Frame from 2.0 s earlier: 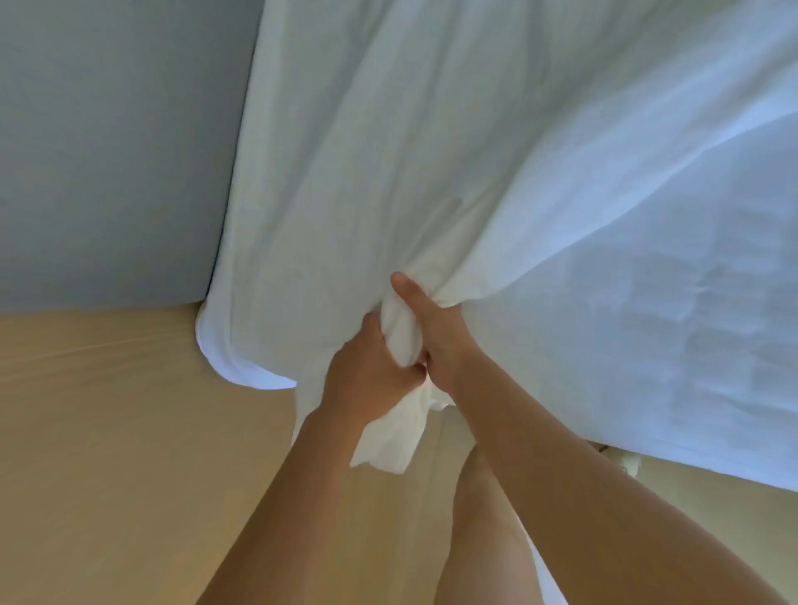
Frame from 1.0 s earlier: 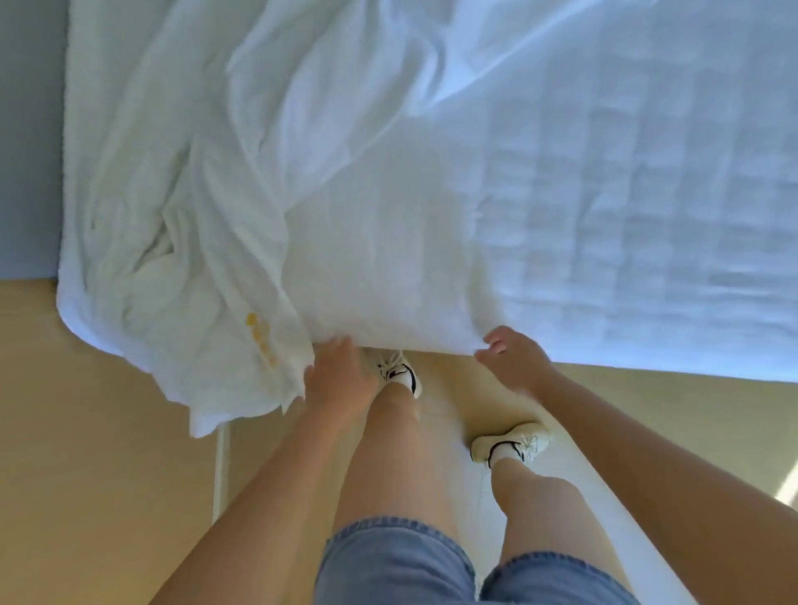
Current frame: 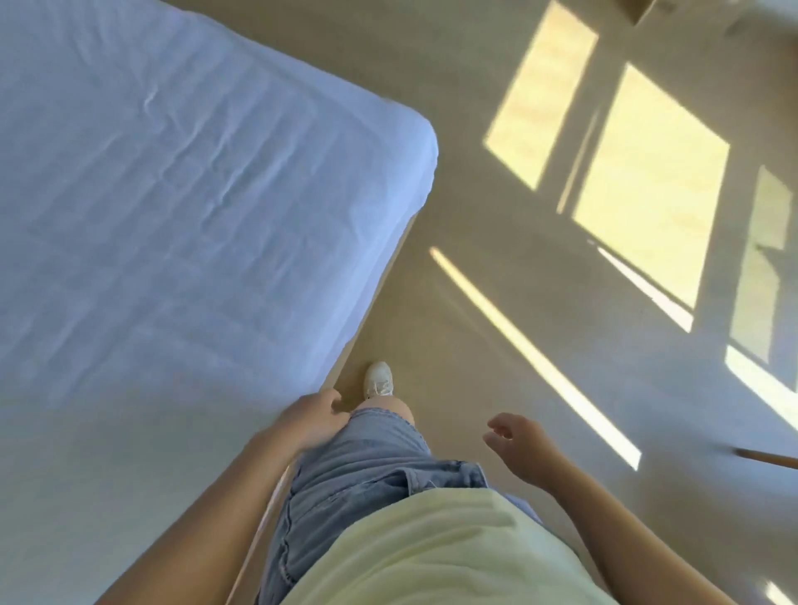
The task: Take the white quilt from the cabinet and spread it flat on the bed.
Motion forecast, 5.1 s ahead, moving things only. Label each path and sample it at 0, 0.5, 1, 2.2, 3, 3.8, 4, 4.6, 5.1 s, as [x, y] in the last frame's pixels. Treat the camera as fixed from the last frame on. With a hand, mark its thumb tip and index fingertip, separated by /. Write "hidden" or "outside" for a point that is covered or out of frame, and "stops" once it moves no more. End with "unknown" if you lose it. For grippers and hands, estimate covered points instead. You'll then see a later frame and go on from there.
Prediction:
left hand: [349, 413]/[341, 397] [471, 152]/[457, 155] [448, 15]/[433, 27] outside outside outside outside outside outside
right hand: [486, 436]/[488, 429] [571, 183]/[566, 189] outside/[534, 10] outside outside outside outside outside outside

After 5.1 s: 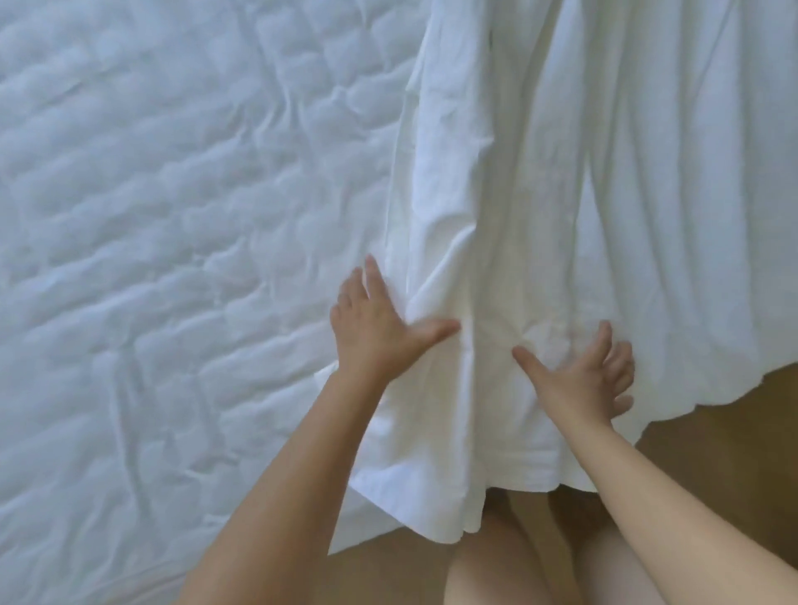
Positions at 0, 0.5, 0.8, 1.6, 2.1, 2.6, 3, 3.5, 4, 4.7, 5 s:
white bed sheet: [561, 225] [758, 178] outside outside outside outside outside outside outside outside outside
left hand: [457, 323]/[368, 259] [629, 362]/[585, 343] [691, 336]/[603, 333] [790, 317]/[688, 317] outside outside outside outside outside outside outside
right hand: [514, 348]/[604, 321] [664, 357]/[648, 354] [633, 370]/[606, 355] outside outside outside outside outside outside outside outside

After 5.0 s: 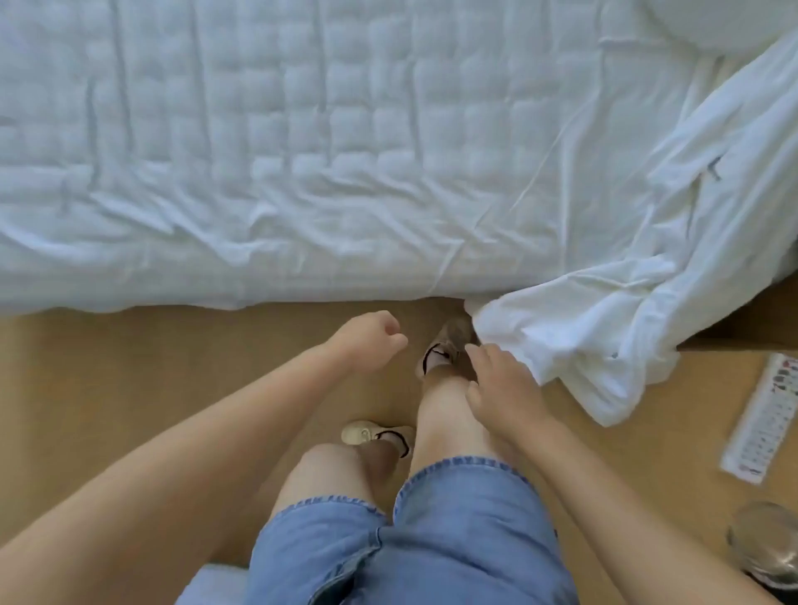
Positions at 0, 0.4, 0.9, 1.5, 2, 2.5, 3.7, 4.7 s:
left hand: [402, 337]/[396, 328] outside outside outside outside outside outside outside
right hand: [474, 382]/[467, 346] [151, 543]/[171, 502] outside outside outside outside outside outside

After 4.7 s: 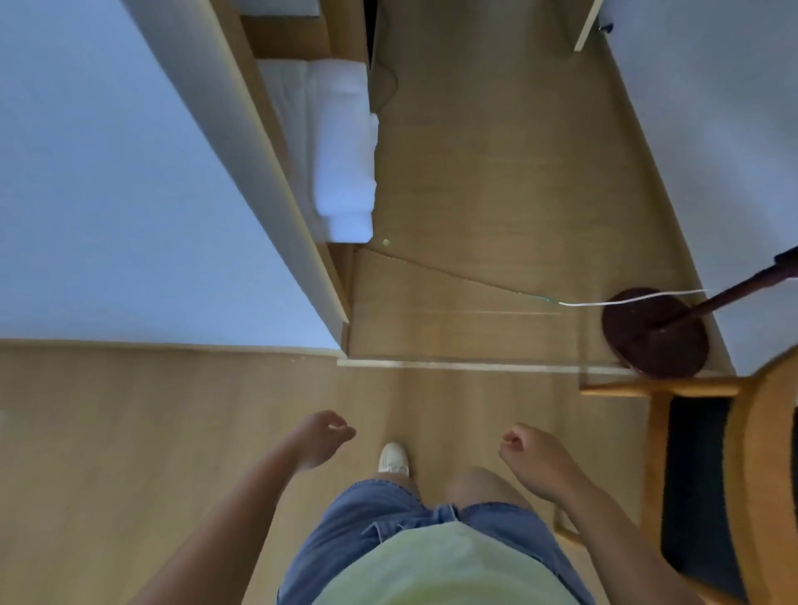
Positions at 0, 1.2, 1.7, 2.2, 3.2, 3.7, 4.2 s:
white quilt: [327, 143] [284, 192] [320, 220] [285, 172] [306, 186] [363, 184] [384, 217]
left hand: [352, 430]/[346, 430] [297, 185]/[308, 214] [299, 209]/[311, 226] [273, 141]/[276, 154] [317, 102]/[313, 126] [431, 43]/[421, 59] [550, 100]/[540, 118]
right hand: [499, 443]/[500, 439] [325, 174]/[294, 142] [338, 200]/[306, 174] [288, 110]/[271, 105] [315, 68]/[315, 61] [388, 29]/[380, 41] [505, 87]/[495, 69]

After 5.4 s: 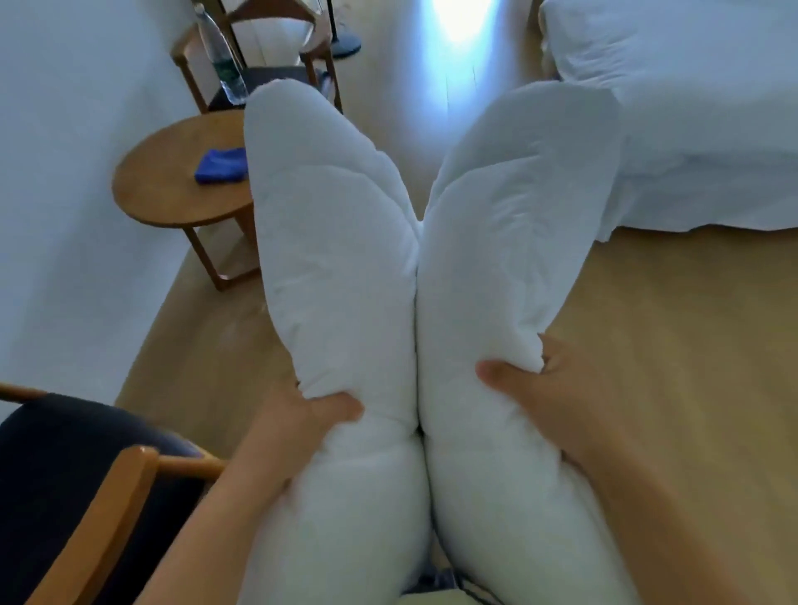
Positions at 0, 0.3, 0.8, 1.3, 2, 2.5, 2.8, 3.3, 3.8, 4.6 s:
white quilt: [424, 349] [482, 151] outside outside outside outside outside outside outside outside
left hand: [361, 408]/[352, 390] [442, 160]/[429, 167] [497, 4]/[490, 10] outside outside outside outside outside outside outside
right hand: [476, 363]/[481, 358] [527, 148]/[527, 146] outside outside outside outside outside outside outside outside

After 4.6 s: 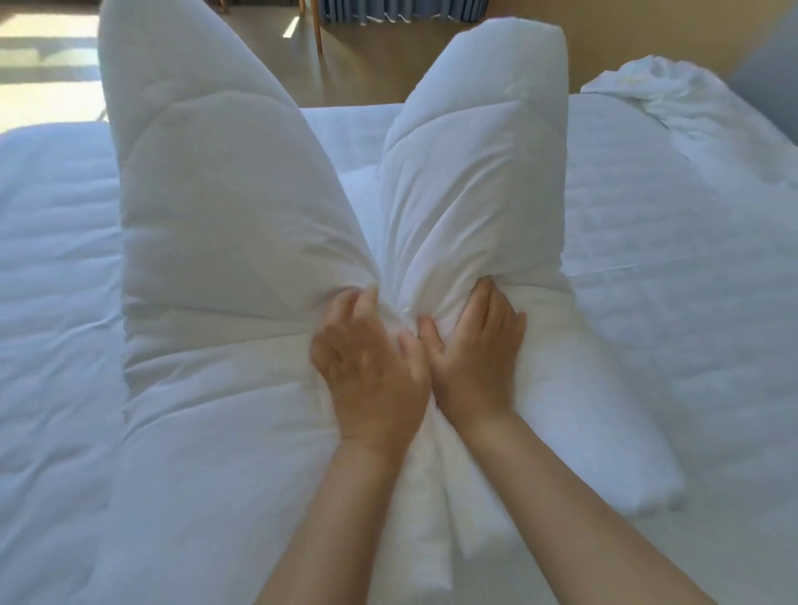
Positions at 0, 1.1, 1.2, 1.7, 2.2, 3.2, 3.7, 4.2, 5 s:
white quilt: [362, 324] [490, 328] [509, 326] outside [749, 284] [212, 379] outside outside outside
left hand: [404, 327]/[370, 298] [523, 384]/[458, 395] [542, 385]/[505, 394] outside [764, 435]/[729, 361] outside outside outside outside
right hand: [425, 319]/[476, 285] [557, 515]/[549, 400] [563, 503]/[550, 390] outside outside unknown

